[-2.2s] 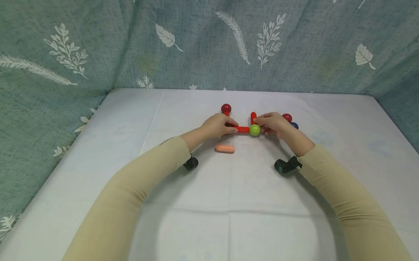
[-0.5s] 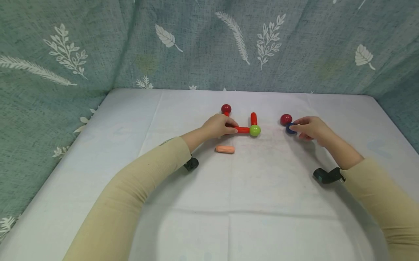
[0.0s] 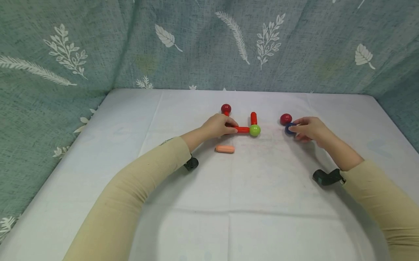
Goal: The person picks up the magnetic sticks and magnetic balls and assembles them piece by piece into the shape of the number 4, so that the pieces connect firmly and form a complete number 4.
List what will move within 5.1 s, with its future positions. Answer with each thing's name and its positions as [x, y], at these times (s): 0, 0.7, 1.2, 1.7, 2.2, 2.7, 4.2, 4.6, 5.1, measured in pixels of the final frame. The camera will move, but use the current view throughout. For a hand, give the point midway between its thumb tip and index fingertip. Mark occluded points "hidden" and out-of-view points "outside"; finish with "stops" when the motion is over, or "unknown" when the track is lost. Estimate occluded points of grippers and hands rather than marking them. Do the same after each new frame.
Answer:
dark blue magnetic ball: [291, 129] [277, 119] [261, 110] [257, 108] [257, 109] [254, 110] stops
left hand: [229, 130] [229, 130] [238, 126] [249, 128] [248, 129] [248, 129] [243, 124] [229, 124] [224, 129]
right hand: [282, 126] [269, 116] [255, 108] [250, 106] [250, 106] [248, 107] [247, 107] [253, 107] [251, 128]

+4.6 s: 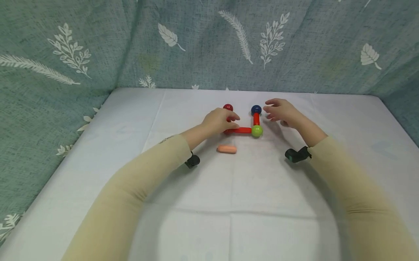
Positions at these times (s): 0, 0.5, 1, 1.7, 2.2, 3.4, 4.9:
peach magnetic stick: [227, 149] [227, 149] [227, 149] [227, 151] [235, 153] [259, 146] [257, 144]
left hand: [231, 124] [226, 129] [221, 131] stops
right hand: [256, 107] [254, 128] [233, 148] [219, 152] [230, 157] [251, 147] [249, 142]

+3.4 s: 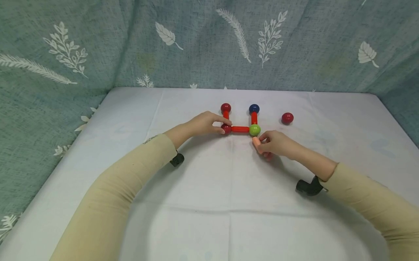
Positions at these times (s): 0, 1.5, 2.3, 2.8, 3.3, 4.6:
dark red magnetic ball: [287, 118] [287, 118] [287, 118] [287, 118] [287, 118] [278, 139]
right hand: [249, 146] [247, 141] [250, 139] [278, 113] [277, 117] [267, 139]

